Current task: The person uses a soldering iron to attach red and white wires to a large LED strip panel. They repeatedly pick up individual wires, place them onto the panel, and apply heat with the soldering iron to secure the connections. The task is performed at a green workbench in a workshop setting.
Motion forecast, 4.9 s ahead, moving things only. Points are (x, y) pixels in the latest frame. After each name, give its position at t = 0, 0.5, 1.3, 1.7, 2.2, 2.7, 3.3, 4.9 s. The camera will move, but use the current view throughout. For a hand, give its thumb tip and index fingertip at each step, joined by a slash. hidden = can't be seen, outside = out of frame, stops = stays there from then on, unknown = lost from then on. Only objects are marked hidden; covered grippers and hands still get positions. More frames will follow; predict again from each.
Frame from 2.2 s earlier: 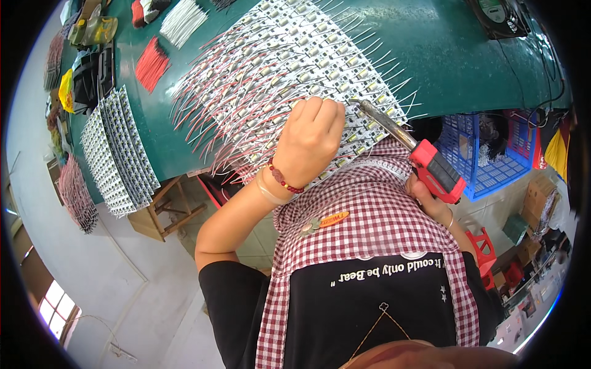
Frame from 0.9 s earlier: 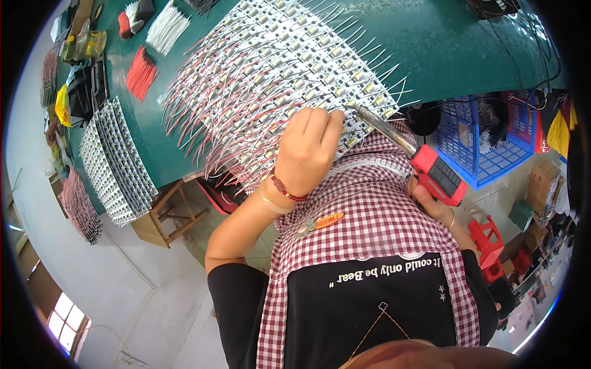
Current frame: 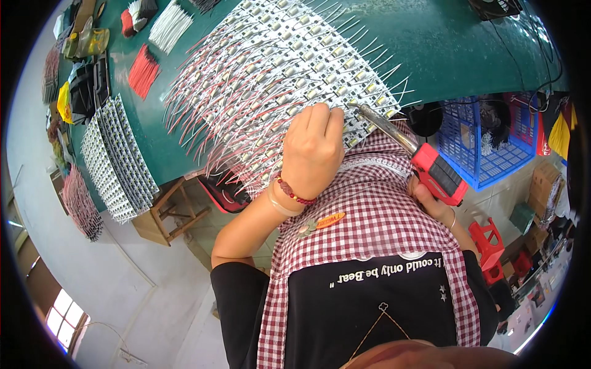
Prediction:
red soldering gun: (425, 161) (422, 161) (422, 159) (428, 158) (432, 163) (425, 166) (427, 163) (429, 173)
small bunch of white wires: (344, 109) (341, 110) (340, 106) (340, 105) (314, 102) (348, 114) (350, 113) (357, 124)
left hand: (331, 126)/(339, 115) (327, 130)/(335, 114) (327, 126)/(334, 111) (327, 119)/(336, 108) (308, 118)/(316, 107) (334, 131)/(343, 116) (334, 127)/(346, 116) (336, 139)/(353, 125)
right hand: (409, 191)/(410, 185) (408, 192)/(409, 185) (407, 189)/(408, 182) (410, 188)/(409, 184) (413, 190)/(413, 192) (410, 194)/(413, 190) (412, 192)/(413, 188) (415, 198)/(417, 195)

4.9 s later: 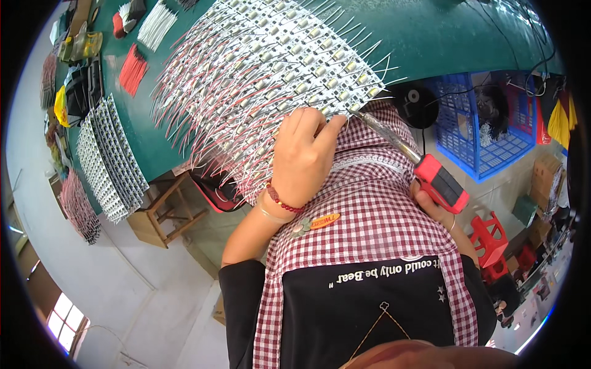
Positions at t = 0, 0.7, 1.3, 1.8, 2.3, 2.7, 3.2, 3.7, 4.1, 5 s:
red soldering gun: (427, 170) (421, 170) (422, 168) (430, 169) (444, 158) (467, 125) (496, 81) (486, 41) (499, 46) (500, 37)
small bunch of white wires: (346, 117) (347, 117) (346, 116) (346, 116) (346, 117) (283, 126) outside hidden hidden hidden
left hand: (326, 134)/(342, 118) (328, 133)/(342, 118) (330, 132)/(343, 117) (332, 132)/(343, 116) (329, 132)/(342, 117) (267, 147)/(276, 129) outside (159, 63)/(150, 58) (154, 73)/(147, 73) (139, 83)/(147, 78)
right hand: (412, 197)/(414, 194) (410, 197)/(413, 190) (410, 196)/(413, 189) (412, 195)/(414, 191) (428, 187)/(421, 168) (456, 152)/(446, 125) (484, 104)/(465, 73) (481, 68)/(461, 44) (488, 69)/(468, 44) (494, 62)/(475, 36)

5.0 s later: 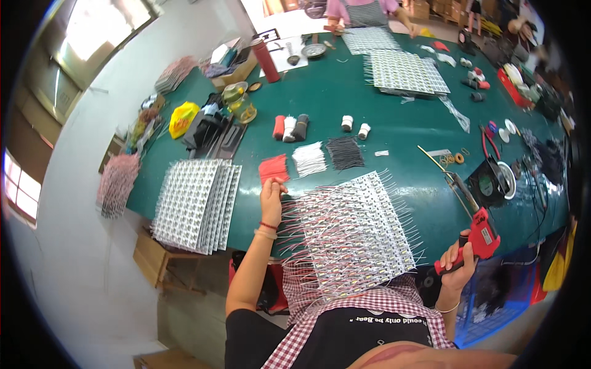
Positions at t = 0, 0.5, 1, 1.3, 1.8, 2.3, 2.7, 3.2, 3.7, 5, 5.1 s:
red soldering gun: (477, 228) (423, 229) (419, 236) (421, 237) (440, 240) (455, 249) (445, 255) (509, 231) (469, 226) (455, 223) (448, 216)
small bunch of red wires: (276, 182) (331, 216) (398, 255) (398, 254) (404, 263) (420, 297) (412, 291) (463, 292) (432, 272) (366, 234) (339, 212)
strand of solder wire: hidden hidden hidden hidden hidden hidden (445, 285) (458, 291) (479, 299) hidden hidden
left hand: (275, 180)/(281, 182) (394, 256)/(397, 252) (396, 259)/(393, 254) (396, 258)/(394, 254) (401, 265)/(404, 265) (420, 299)/(421, 299) (410, 292)/(412, 292) (468, 299)/(456, 291) (435, 275)/(431, 273) (364, 232)/(361, 236) (334, 215)/(334, 215)
right hand: (470, 242)/(465, 231) (413, 249)/(414, 243) (400, 259)/(404, 254) (401, 259)/(405, 255) (429, 257)/(426, 246) (481, 282)/(468, 259) (497, 302)/(495, 296) unknown

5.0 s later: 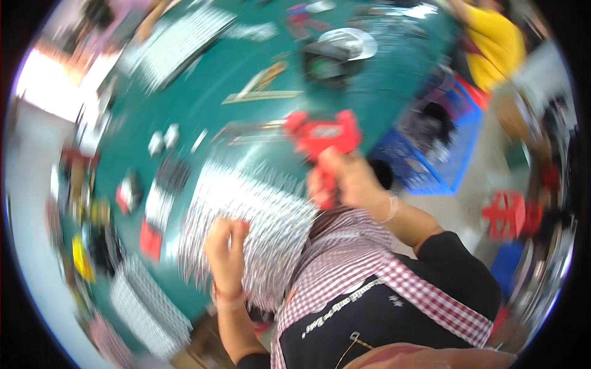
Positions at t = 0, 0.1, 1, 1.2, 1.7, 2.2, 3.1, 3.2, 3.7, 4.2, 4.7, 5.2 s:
red soldering gun: (316, 135) (299, 139) (229, 186) (229, 188) (237, 193) (237, 189) (242, 184) (242, 182) (240, 190) (249, 182) (249, 183) (261, 192)
small bunch of red wires: (245, 224) (214, 224) (196, 216) (197, 215) (199, 214) (200, 213) (202, 213) (203, 213) (202, 212) (202, 213) (196, 217) (208, 217)
left hand: (242, 225)/(243, 229) (212, 230)/(213, 230) (193, 227)/(191, 215) (194, 225)/(192, 213) stops
right hand: (324, 148)/(309, 158) (311, 153)/(294, 155) (238, 208)/(240, 203) (238, 212)/(241, 207) (246, 218)/(246, 207) (245, 216)/(247, 205) (250, 211)/(253, 208) (251, 211)/(255, 210) (249, 215)/(252, 212) (256, 209)/(254, 198) (257, 209)/(264, 216) (269, 217)/(269, 216)

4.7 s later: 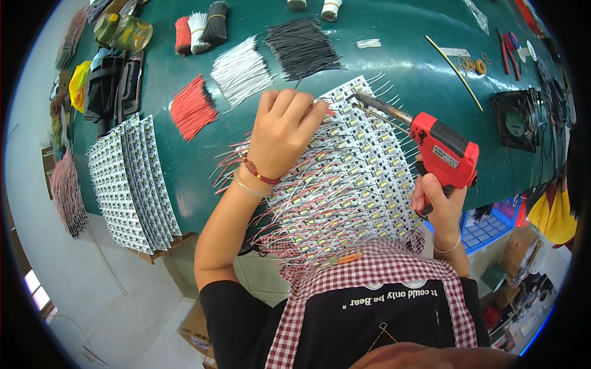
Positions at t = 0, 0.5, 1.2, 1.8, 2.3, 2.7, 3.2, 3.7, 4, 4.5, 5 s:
red soldering gun: (436, 145) (425, 155) (422, 160) (439, 158) (442, 165) (428, 173) (430, 174) (441, 181) (434, 187) (428, 189) (434, 188)
small bunch of red wires: (330, 113) (338, 121) (340, 121) (340, 122) (344, 125) (346, 134) (346, 135) (353, 144) stops
left hand: (314, 117)/(324, 106) (323, 126)/(333, 115) (326, 126)/(333, 116) (324, 125)/(333, 116) (330, 135)/(335, 124) (333, 139)/(342, 129) (334, 141)/(343, 130) (335, 151)/(347, 138) stops
right hand: (423, 174)/(422, 184) (415, 183)/(412, 179) (411, 185)/(410, 186) (423, 186)/(423, 165) (432, 194)/(424, 180) (419, 198)/(416, 190) (412, 206)/(418, 193) (427, 209)/(427, 199) (422, 213)/(419, 201) (420, 212)/(417, 219) (420, 216)/(420, 199)

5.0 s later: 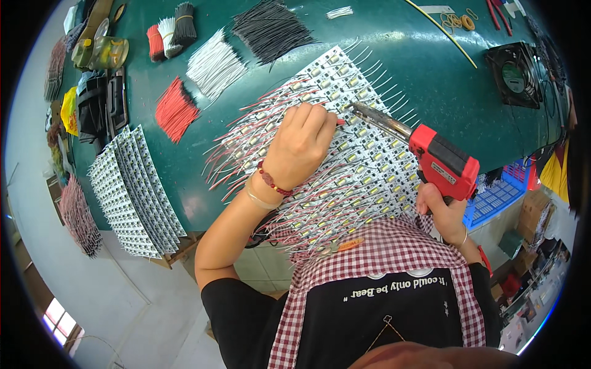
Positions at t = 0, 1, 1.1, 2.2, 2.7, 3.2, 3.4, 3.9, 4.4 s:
red soldering gun: (434, 155) (563, 179) (564, 179) (418, 156) (418, 158) (434, 160) (438, 166) (426, 172) (426, 175)
left hand: (322, 131)/(334, 116) (315, 130)/(326, 118) (314, 129)/(327, 117) (322, 129)/(332, 117) (325, 130)/(333, 118) (324, 129)/(332, 117) (328, 135)/(338, 121) (327, 140)/(341, 128) (332, 139)/(342, 128)
right hand: (422, 187)/(421, 169) (550, 182)/(547, 161) (553, 177)/(550, 158) (401, 188)/(406, 171) (403, 188)/(408, 176) (416, 187)/(416, 166) (419, 192)/(419, 170) (411, 199)/(410, 188) (406, 207)/(407, 192)

